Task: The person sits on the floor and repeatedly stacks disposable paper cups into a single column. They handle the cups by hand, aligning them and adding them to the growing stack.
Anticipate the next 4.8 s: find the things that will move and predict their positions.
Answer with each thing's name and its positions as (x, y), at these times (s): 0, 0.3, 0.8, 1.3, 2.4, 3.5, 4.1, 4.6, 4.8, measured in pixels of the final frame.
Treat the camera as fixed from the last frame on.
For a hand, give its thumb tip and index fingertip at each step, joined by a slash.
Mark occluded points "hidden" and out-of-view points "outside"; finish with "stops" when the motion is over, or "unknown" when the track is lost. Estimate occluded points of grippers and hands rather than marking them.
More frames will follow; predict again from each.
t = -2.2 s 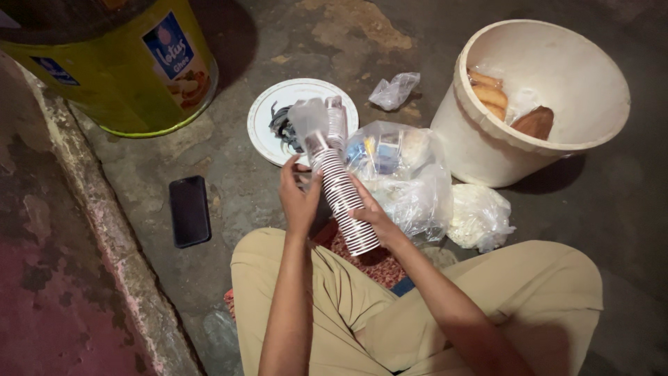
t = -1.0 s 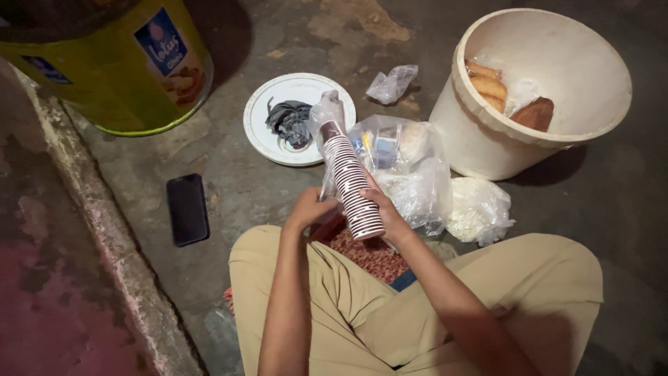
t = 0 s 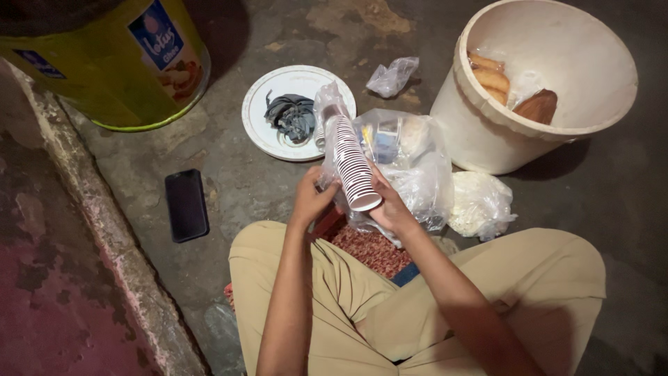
long stack of paper cups in a clear sleeve: (349, 160) (341, 155) (353, 156) (350, 157) (352, 156) (317, 171) stops
left hand: (338, 182)/(335, 175) (328, 179)/(318, 155) (334, 189)/(339, 167) (339, 174)/(337, 163) (376, 203)/(374, 196) (322, 169)/(330, 171) (321, 168)/(311, 174) (305, 167)/(321, 167) (303, 164)/(317, 163)
right hand: (376, 178)/(363, 158) (350, 198)/(359, 154) (359, 195)/(372, 151) (359, 201)/(365, 155) (360, 184)/(377, 151) (348, 198)/(356, 168) (349, 192)/(347, 184) (328, 225)/(329, 196) (330, 222)/(328, 200)

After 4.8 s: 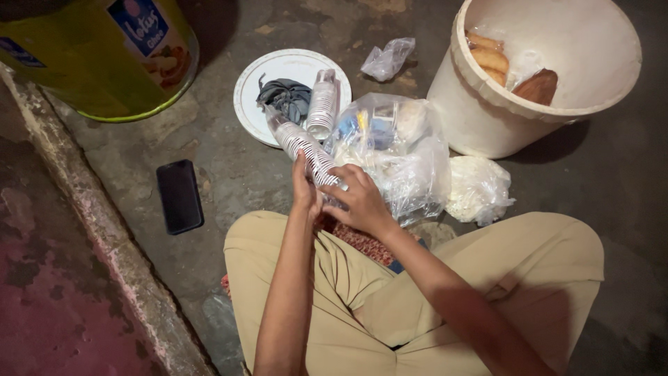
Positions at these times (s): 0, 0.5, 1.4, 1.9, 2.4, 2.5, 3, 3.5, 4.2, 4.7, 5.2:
left hand: (297, 151)/(312, 150) (312, 155)/(309, 150) (341, 179)/(297, 151) (322, 177)/(293, 154) (335, 176)/(298, 153) (338, 177)/(299, 149) (340, 175)/(305, 156) (342, 174)/(306, 156) (330, 161)/(329, 163) (317, 162)/(325, 164) (321, 162)/(326, 165)
right hand: (327, 210)/(324, 188) (340, 182)/(341, 178) (348, 172)/(355, 159) (340, 183)/(337, 172) (343, 197)/(336, 174) (345, 197)/(340, 171) (346, 186)/(344, 175) (348, 184)/(353, 172) (331, 201)/(333, 190) (332, 194)/(335, 186) (339, 184)/(341, 176)

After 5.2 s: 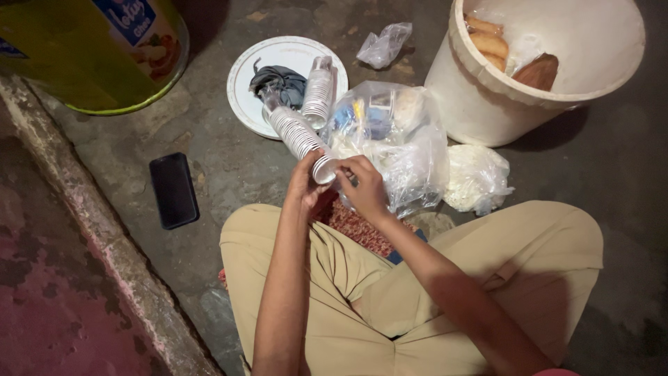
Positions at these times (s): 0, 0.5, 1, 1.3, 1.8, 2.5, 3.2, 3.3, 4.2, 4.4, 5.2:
long stack of paper cups in a clear sleeve: (299, 137) (299, 138) (296, 136) (296, 135) (299, 135) (298, 131) (273, 116) (268, 116) (247, 144) (252, 143) (255, 147)
left hand: (318, 151)/(323, 154) (323, 152)/(325, 157) (322, 154)/(321, 154) (314, 146)/(320, 150) (313, 148)/(323, 154) (319, 151)/(329, 156) (306, 145)/(296, 143) (302, 146)/(287, 145) (289, 156)/(263, 172) (285, 157)/(255, 178) (328, 154)/(280, 137)
right hand: (337, 173)/(338, 165) (338, 181)/(332, 164) (336, 180)/(329, 167) (332, 178)/(332, 165) (327, 203)/(320, 179) (335, 193)/(332, 187) (333, 183)/(323, 164) (335, 183)/(323, 164) (336, 180)/(324, 163) (335, 179)/(325, 164) (379, 137)/(376, 128)

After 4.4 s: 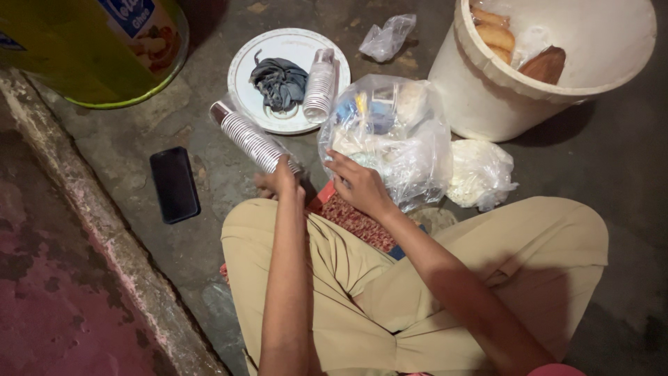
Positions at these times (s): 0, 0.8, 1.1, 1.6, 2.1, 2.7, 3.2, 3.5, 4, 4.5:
large clear plastic bag of packets: (386, 140) (383, 143) (388, 148) (388, 165) (396, 146) (400, 150) (397, 147) (403, 143) (407, 143) (400, 148)
left hand: (287, 155)/(257, 175) (330, 152)/(282, 135) (362, 167)/(337, 136) (382, 200)/(386, 178) (338, 154)/(332, 142) (349, 166)/(356, 160) (337, 159)/(341, 139) (338, 162)/(344, 143) (342, 165)/(353, 135) (372, 171)/(363, 166)
right hand: (337, 178)/(327, 162) (381, 135)/(378, 126) (396, 134)/(402, 120) (414, 143)/(413, 134) (347, 196)/(353, 189) (388, 152)/(399, 139) (374, 180)/(376, 167) (384, 162)/(385, 152) (417, 145)/(428, 132) (406, 166)/(414, 155)

